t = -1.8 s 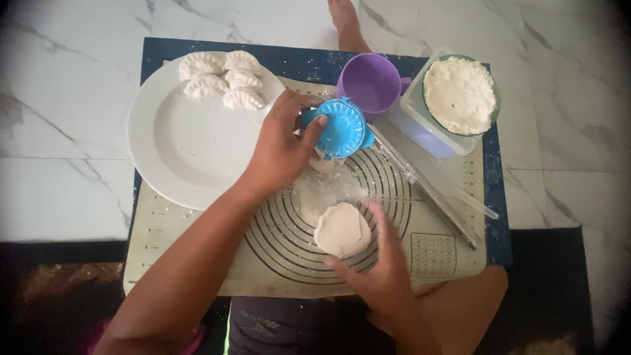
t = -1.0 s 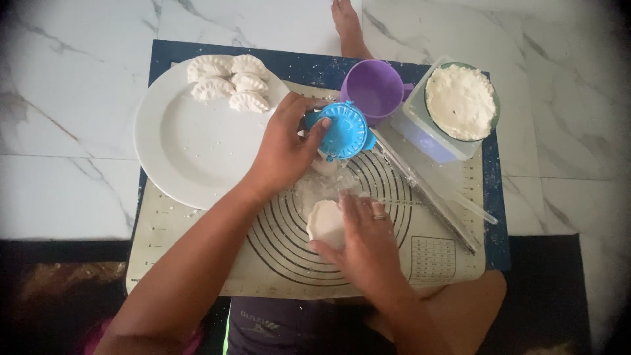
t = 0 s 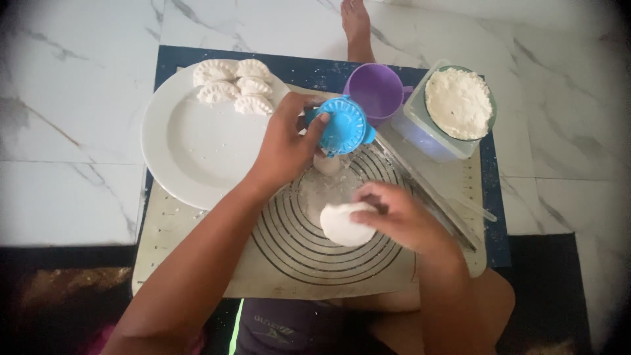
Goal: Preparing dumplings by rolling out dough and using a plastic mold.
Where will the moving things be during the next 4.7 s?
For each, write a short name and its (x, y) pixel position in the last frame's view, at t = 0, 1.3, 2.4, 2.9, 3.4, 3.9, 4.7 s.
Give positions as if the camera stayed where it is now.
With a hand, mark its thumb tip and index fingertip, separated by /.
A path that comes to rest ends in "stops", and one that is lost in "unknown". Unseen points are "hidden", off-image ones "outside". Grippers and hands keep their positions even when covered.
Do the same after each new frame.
blue plastic dumpling mold: (341, 125) (342, 134) (343, 125) (341, 123) (331, 136) (332, 139) (343, 152)
white dough portion: (347, 224) (352, 159) (355, 148) (353, 146) (351, 141) (349, 141) (360, 145)
left hand: (322, 115)/(320, 103) (326, 138)/(342, 131) (326, 132)/(339, 123) (322, 135)/(334, 123) (327, 142)/(331, 125) (324, 150)/(337, 121) (347, 167)/(349, 132)
right hand: (358, 217)/(351, 203) (356, 148)/(359, 126) (346, 152)/(355, 115) (368, 124)/(360, 119) (354, 138)/(351, 126) (357, 142)/(346, 121) (344, 177)/(341, 128)

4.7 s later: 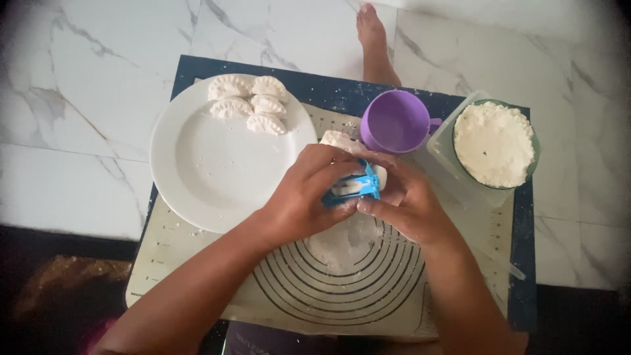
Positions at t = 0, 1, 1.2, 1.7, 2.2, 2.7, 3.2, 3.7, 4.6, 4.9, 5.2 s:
blue plastic dumpling mold: (355, 184) (347, 179) (345, 178) (346, 174) (344, 173) (344, 173) (318, 139) (311, 134) stops
white dough portion: (375, 178) (369, 173) (371, 175) (375, 174) (370, 179) (370, 180) (363, 189) (367, 195) (354, 188) (327, 206) (324, 210)
left hand: (358, 202)/(363, 166) (356, 193)/(351, 160) (353, 195)/(352, 159) (350, 190)/(349, 152) (352, 188)/(348, 152) (349, 188)/(345, 161) (319, 143)/(319, 132) (313, 134)/(315, 121) stops
right hand: (354, 210)/(356, 157) (369, 189)/(361, 162) (367, 187)/(365, 163) (364, 184)/(366, 166) (364, 186)/(359, 163) (365, 185)/(359, 171) (375, 174)/(369, 164) (366, 204)/(362, 183) (341, 195)/(352, 177) (317, 215)/(321, 191) (315, 220)/(326, 186)

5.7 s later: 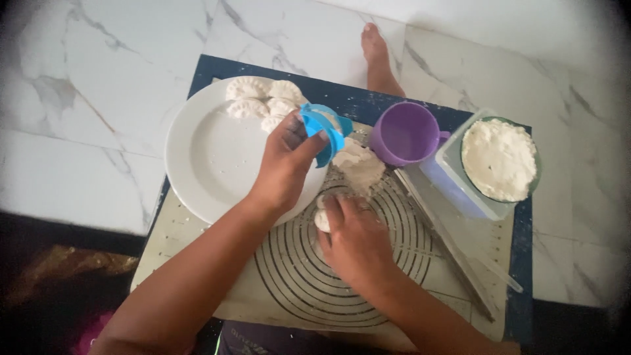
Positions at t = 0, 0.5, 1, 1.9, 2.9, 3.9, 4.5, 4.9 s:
blue plastic dumpling mold: (324, 132) (323, 133) (319, 131) (323, 131) (319, 131) (320, 134) (344, 159) (375, 177)
white dough portion: (324, 219) (334, 214) (380, 199) (396, 196) (382, 193) (382, 208) (366, 223) (373, 228)
left hand: (330, 135)/(327, 120) (327, 135)/(326, 116) (325, 133)/(321, 110) (326, 138)/(325, 115) (323, 134)/(322, 113) (324, 138)/(324, 116) (336, 168)/(351, 150) (358, 188)/(369, 157)
right hand: (321, 225)/(329, 198) (330, 219)/(330, 198) (387, 182)/(369, 165) (379, 179)/(389, 176) (390, 178)/(370, 162) (367, 186)/(373, 189) (354, 213)/(369, 181) (366, 207)/(383, 161)

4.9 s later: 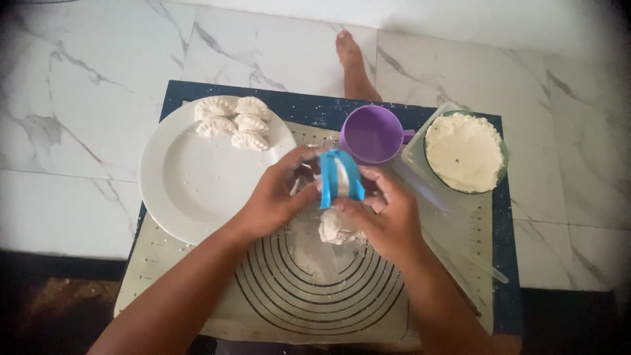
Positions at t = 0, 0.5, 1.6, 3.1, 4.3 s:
blue plastic dumpling mold: (340, 178) (345, 171) (345, 177) (315, 140) (316, 140)
left hand: (323, 190)/(331, 159) (336, 201)/(331, 182) (331, 200)/(337, 188) (299, 154)/(299, 151) (298, 151)/(300, 150)
right hand: (335, 208)/(350, 162) (346, 190)/(355, 174) (353, 177)/(367, 157) (376, 169)/(384, 139) (376, 164)/(382, 157)

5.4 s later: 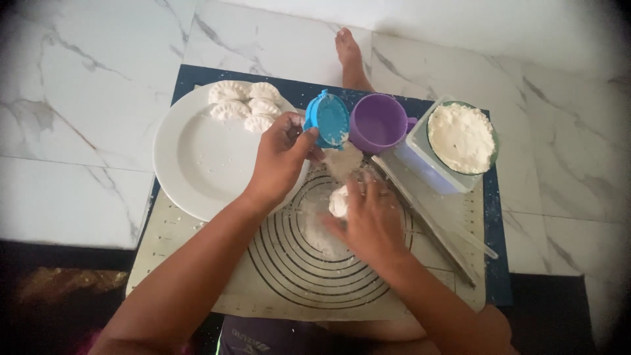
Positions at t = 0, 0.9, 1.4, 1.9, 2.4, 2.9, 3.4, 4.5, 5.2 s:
blue plastic dumpling mold: (327, 119) (325, 113) (327, 113) (334, 120) (353, 142) (351, 140) (344, 137) (348, 133) (347, 139)
white dough portion: (341, 202) (346, 192) (357, 212) hidden hidden hidden (358, 225) (359, 220) (359, 220)
translucent plastic knife: (471, 240) (471, 240) (471, 240) (471, 240) (471, 240) (471, 240) (471, 240) (471, 240) (456, 220)
left hand: (314, 128)/(314, 128) (310, 124)/(312, 125) (315, 125)/(317, 125) (321, 134)/(322, 133) (337, 166)/(340, 156) (337, 166)/(341, 157) (333, 154)/(334, 147) (321, 142)/(326, 139) (314, 139)/(330, 133)
right hand: (324, 213)/(351, 174) (335, 192)/(353, 184) (349, 225)/(352, 199) (315, 211)/(323, 212) (297, 202)/(312, 195) (304, 206)/(320, 189) (350, 243)/(351, 200) (386, 218)/(383, 197) (463, 239)/(465, 229)

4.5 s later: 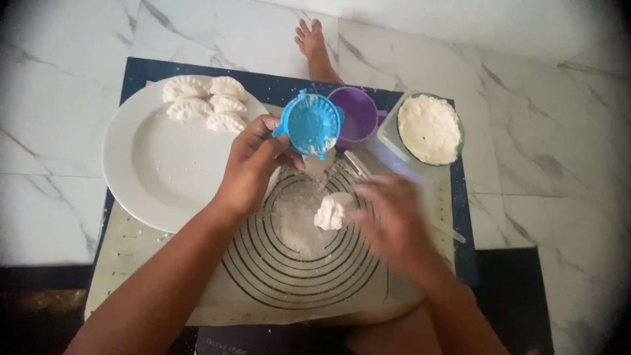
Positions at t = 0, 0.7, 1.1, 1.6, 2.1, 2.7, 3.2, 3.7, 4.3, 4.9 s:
blue plastic dumpling mold: (311, 124) (311, 130) (301, 132) (285, 133) (283, 141) (282, 144) (283, 137) (283, 141) (283, 145) (273, 135)
translucent plastic knife: (447, 230) (424, 203) (387, 162) (317, 130) (309, 139) (316, 137) (311, 127) (312, 132) (317, 133) (314, 138)
left hand: (283, 136)/(289, 132) (275, 133)/(292, 126) (265, 128)/(287, 133) (288, 138)/(277, 138) (286, 141)/(284, 128) (285, 150)/(283, 125) (283, 148)/(275, 128) (279, 157)/(272, 133) (283, 157)/(272, 138) (270, 143)/(261, 133)
right hand: (355, 209)/(351, 188) (431, 222)/(433, 211) (391, 180)/(384, 159) (332, 142)/(324, 128) (323, 151)/(318, 134) (329, 148)/(324, 137) (330, 152)/(316, 130) (327, 157)/(313, 135) (331, 158)/(320, 137) (336, 157)/(321, 133)

